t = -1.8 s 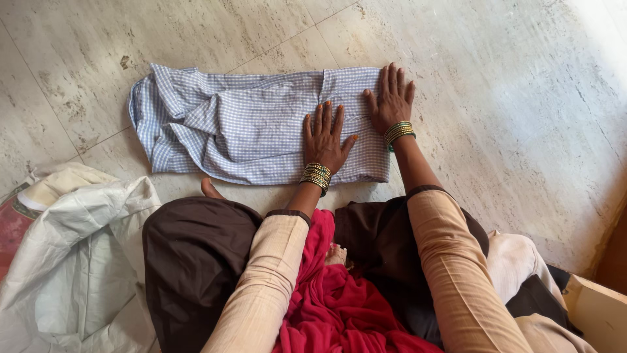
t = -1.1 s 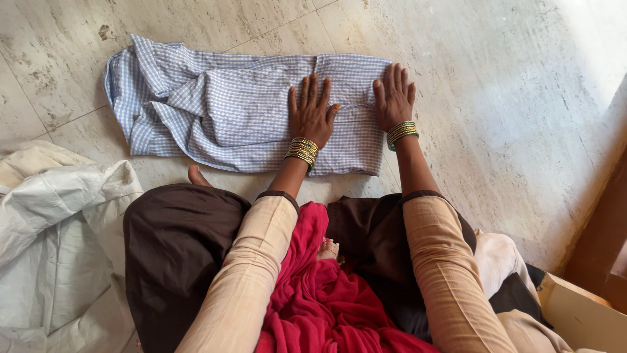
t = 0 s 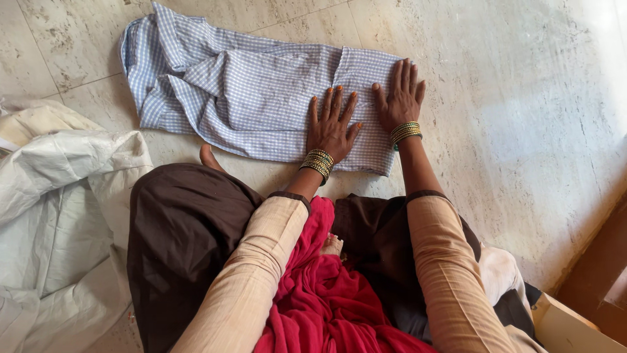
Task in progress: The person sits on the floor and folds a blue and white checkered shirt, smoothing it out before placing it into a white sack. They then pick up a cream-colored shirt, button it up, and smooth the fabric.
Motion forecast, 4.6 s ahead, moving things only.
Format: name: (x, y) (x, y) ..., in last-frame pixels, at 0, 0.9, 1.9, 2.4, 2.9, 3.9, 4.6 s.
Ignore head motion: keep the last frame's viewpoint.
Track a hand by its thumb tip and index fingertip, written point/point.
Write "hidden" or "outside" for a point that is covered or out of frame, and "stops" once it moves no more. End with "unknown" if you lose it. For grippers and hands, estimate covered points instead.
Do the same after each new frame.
blue and white checkered shirt: (265, 100) (265, 100) (265, 100) (267, 90) (296, 106) (294, 103) (299, 107)
left hand: (359, 123)/(354, 92) (333, 97)/(305, 67) (359, 119)/(355, 89) (365, 128)/(355, 96) (342, 90)/(360, 94) (344, 111)/(326, 84) (381, 146)/(365, 106)
right hand: (375, 83)/(402, 61) (394, 92)/(416, 74) (360, 102)/(381, 77) (378, 110)/(406, 99) (394, 97)/(398, 82) (386, 94)/(409, 78) (384, 82)/(401, 60)

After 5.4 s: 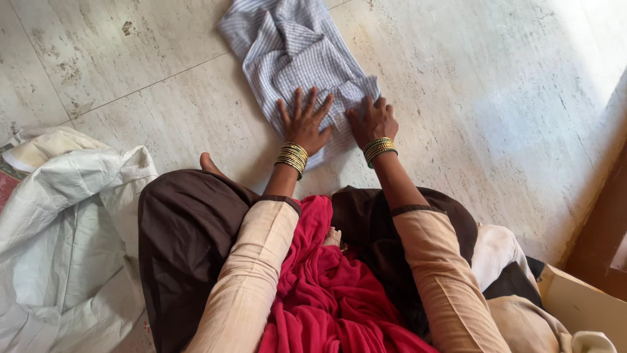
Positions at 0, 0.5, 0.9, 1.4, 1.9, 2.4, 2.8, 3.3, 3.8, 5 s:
blue and white checkered shirt: (302, 74) (314, 76) (319, 80) (316, 79) (317, 78) (322, 87) (345, 114) (334, 99) (329, 106) (358, 117)
left hand: (331, 129)/(329, 95) (318, 115)/(310, 88) (280, 100)/(256, 82) (309, 114)/(294, 88) (333, 159)/(322, 110) (331, 159)/(335, 139) (356, 106)/(349, 93) (339, 132)/(340, 103) (311, 114)/(291, 88) (365, 143)/(359, 127)
right hand: (348, 114)/(365, 101) (322, 119)/(335, 91) (368, 107)/(387, 88) (325, 123)/(337, 93) (349, 125)/(372, 96) (395, 129)/(414, 114) (434, 113)/(449, 104) (338, 118)/(349, 93) (378, 105)/(401, 91) (467, 112)/(458, 103)

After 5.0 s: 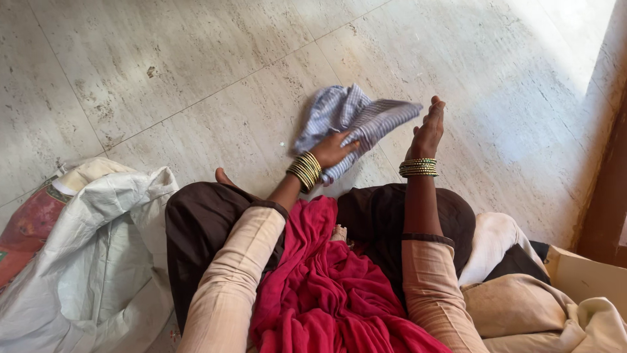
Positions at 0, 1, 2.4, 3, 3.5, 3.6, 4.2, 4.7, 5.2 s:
blue and white checkered shirt: (348, 123) (348, 138) (336, 138) (323, 149) (324, 145) (324, 145) (323, 149) (307, 146) (312, 132)
left hand: (356, 145)/(351, 132) (336, 145)/(331, 119) (313, 131)/(304, 118) (307, 174)/(308, 161) (324, 146)/(312, 122) (323, 145)/(313, 121) (328, 158)/(302, 130) (310, 138)/(291, 115) (322, 143)/(310, 114)
right hand: (441, 105)/(436, 100) (363, 121)/(374, 121) (359, 125)/(369, 110) (363, 159)/(362, 145) (323, 133)/(331, 111) (324, 132)/(331, 110) (319, 138)/(324, 114) (345, 125)/(352, 140) (316, 127)/(321, 108)

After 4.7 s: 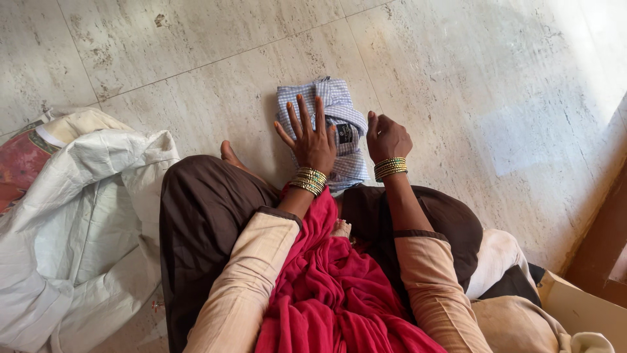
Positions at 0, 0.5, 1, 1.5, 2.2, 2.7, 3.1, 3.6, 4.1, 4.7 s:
blue and white checkered shirt: (328, 132) (333, 117) (330, 111) (330, 117) (330, 141) (356, 118) (345, 138) (343, 137) (348, 132) (340, 134)
left hand: (332, 124)/(317, 95) (342, 130)/(335, 97) (322, 123)/(312, 98) (325, 128)/(306, 101) (315, 131)/(284, 111) (318, 123)/(308, 108) (306, 148)/(306, 137) (338, 138)/(328, 111) (340, 128)/(323, 100) (315, 132)/(282, 111)
right hand: (372, 115)/(374, 132) (339, 111)/(347, 92) (326, 130)/(338, 102) (348, 104)/(362, 84) (347, 130)/(377, 108) (388, 130)/(404, 115) (397, 162)/(391, 140) (343, 140)/(358, 115) (355, 129)/(375, 105) (363, 130)/(394, 114)

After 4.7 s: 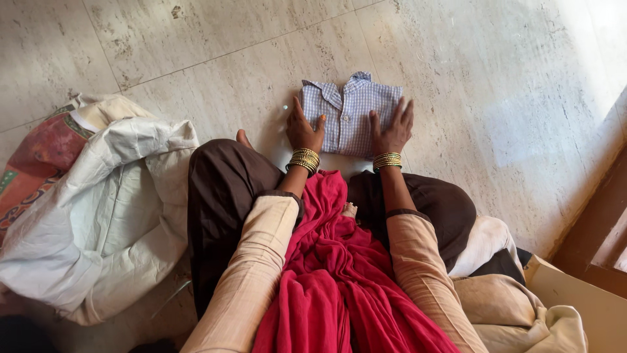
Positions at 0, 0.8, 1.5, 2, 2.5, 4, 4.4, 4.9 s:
left hand: (325, 115)/(293, 95) (304, 117)/(307, 113) (340, 114)/(327, 91) (348, 122)/(339, 97) (332, 118)/(328, 112) (308, 146)/(314, 135) (344, 125)/(340, 98) (325, 117)/(306, 98)
right hand: (371, 114)/(401, 99) (404, 129)/(400, 117) (360, 116)/(379, 97) (352, 121)/(364, 97) (364, 132)/(372, 122) (382, 147)/(380, 138) (348, 126)/(361, 101) (363, 119)/(389, 104)

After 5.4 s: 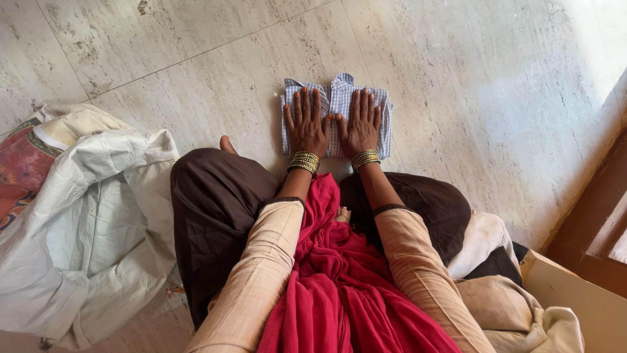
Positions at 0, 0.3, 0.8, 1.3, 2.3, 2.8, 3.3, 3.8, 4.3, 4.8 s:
blue and white checkered shirt: (337, 120) (338, 118) (337, 118) (337, 118) (325, 89) (334, 113) (336, 107) (336, 122) stops
left hand: (330, 114)/(314, 89) (315, 109)/(296, 89) (315, 109)/(297, 88) (328, 124)/(313, 101) (301, 106)/(317, 98) (326, 146)/(324, 141) (355, 150)/(357, 110) (355, 155)/(349, 120) (345, 123)/(341, 93) (341, 119)/(331, 91)
right hand: (339, 116)/(361, 93) (356, 109)/(381, 93) (343, 112)/(365, 92) (366, 113)/(397, 109) (375, 106)/(367, 91) (380, 113)/(390, 103) (384, 96)/(403, 86) (354, 127)/(352, 118) (357, 132)/(355, 123) (340, 111)/(359, 88)

